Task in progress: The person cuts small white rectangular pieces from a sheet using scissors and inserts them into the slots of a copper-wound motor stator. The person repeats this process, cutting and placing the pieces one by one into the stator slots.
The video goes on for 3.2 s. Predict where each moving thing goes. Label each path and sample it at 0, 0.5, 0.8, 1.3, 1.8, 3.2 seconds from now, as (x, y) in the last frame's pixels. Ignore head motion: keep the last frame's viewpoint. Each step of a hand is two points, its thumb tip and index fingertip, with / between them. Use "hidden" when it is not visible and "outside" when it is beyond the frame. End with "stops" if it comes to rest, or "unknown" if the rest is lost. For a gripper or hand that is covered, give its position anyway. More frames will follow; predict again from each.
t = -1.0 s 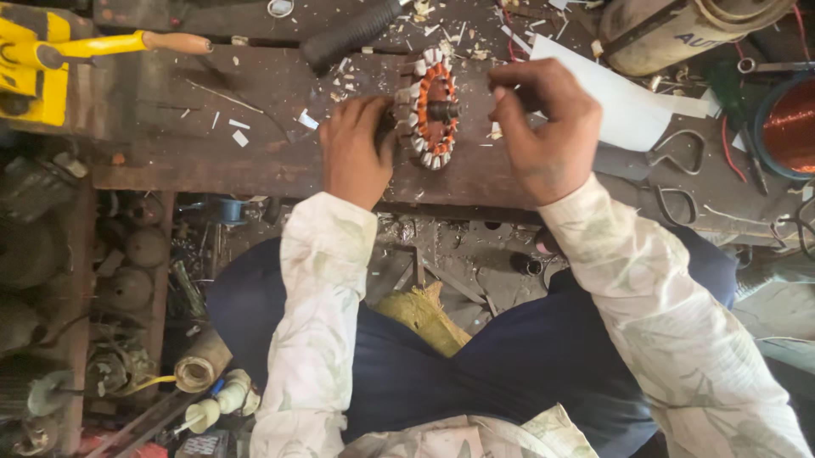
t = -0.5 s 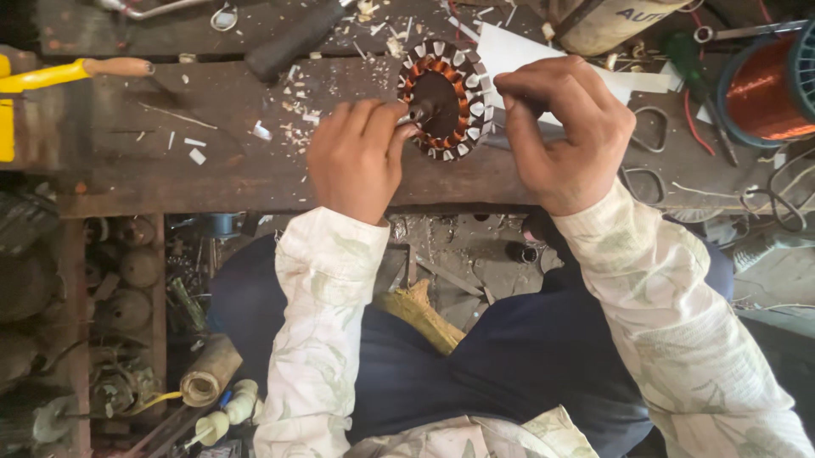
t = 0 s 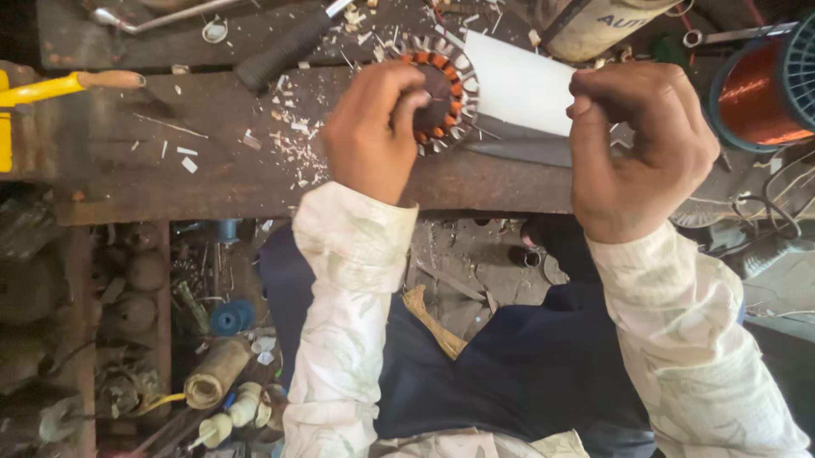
copper-wound motor stator with shaft: (429, 97) (379, 88) (381, 90) (375, 96) (375, 104) (368, 113)
left hand: (422, 89)/(410, 79) (337, 60)/(339, 22) (360, 66)/(357, 35) (375, 46)/(354, 43) (366, 58)/(354, 54) (363, 70)/(349, 65)
right hand: (589, 102)/(579, 90) (549, 148)/(542, 130) (543, 141)/(538, 127) (528, 144)/(518, 129) (510, 151)/(498, 142) (500, 161)/(485, 150)

